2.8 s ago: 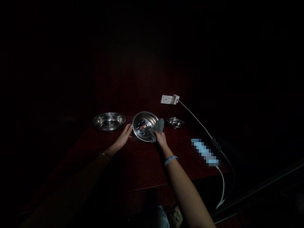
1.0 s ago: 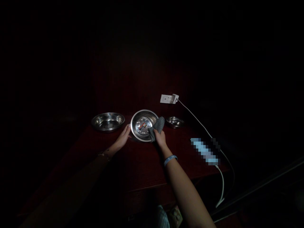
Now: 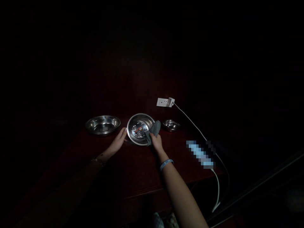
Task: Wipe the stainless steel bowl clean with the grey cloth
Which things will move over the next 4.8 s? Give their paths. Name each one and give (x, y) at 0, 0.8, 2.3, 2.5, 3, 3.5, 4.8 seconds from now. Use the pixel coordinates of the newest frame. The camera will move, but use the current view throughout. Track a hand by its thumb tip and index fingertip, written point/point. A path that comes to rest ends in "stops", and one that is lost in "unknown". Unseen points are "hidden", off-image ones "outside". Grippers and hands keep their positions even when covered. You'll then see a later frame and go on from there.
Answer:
stainless steel bowl with label: (141, 129) (141, 130) (138, 129) (138, 130) (138, 132) stops
left hand: (127, 129)/(129, 131) (128, 129)/(132, 133) (132, 137)/(128, 125) (131, 138)/(128, 125) (130, 138)/(130, 127) (130, 138)/(131, 128) (129, 134)/(130, 132)

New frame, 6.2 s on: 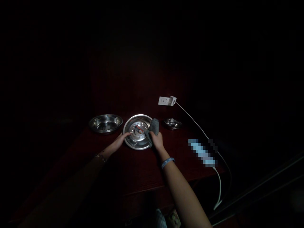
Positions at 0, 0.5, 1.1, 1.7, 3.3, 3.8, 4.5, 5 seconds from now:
stainless steel bowl with label: (138, 132) (141, 127) (139, 126) (140, 126) (139, 126) (138, 129) (137, 132) (137, 132)
left hand: (131, 132)/(132, 130) (134, 131)/(131, 123) unknown
right hand: (150, 132)/(149, 133) (151, 130)/(149, 132) (147, 131)/(146, 132) (148, 130)/(147, 130) (147, 130)/(146, 130) (147, 131)/(147, 132) (150, 129)/(151, 125) unknown

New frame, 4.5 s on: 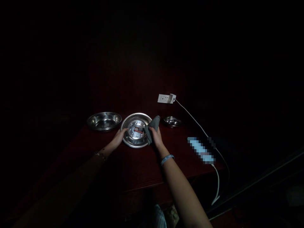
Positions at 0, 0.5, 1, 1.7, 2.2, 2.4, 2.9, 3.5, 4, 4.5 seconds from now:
grey cloth: (152, 128) (156, 128) (159, 127) (162, 128) (168, 135) (162, 133) (157, 132) (155, 134) stops

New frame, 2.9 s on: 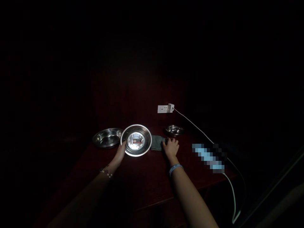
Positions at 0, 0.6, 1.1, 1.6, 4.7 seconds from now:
stainless steel bowl with label: (136, 141) (137, 141) (137, 141) (137, 141) (127, 153)
grey cloth: (160, 143) (158, 145) (157, 146) (157, 146) (164, 157)
left hand: (127, 139)/(130, 139) (128, 139)/(130, 138) (128, 139)/(131, 138) (128, 140)/(130, 138) (112, 156)/(117, 152)
right hand: (164, 140)/(167, 139) (160, 143)/(161, 143) (160, 142)/(160, 144) (159, 142)/(162, 138) (157, 171)/(161, 159)

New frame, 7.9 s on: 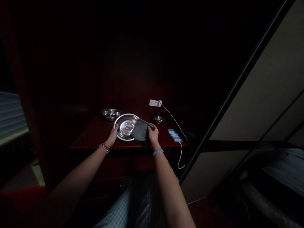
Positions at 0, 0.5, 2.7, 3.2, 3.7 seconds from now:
right hand: (148, 126)/(148, 123) (150, 125)/(151, 123) (136, 131)/(139, 123) (133, 144)/(133, 133) (141, 132)/(137, 128)

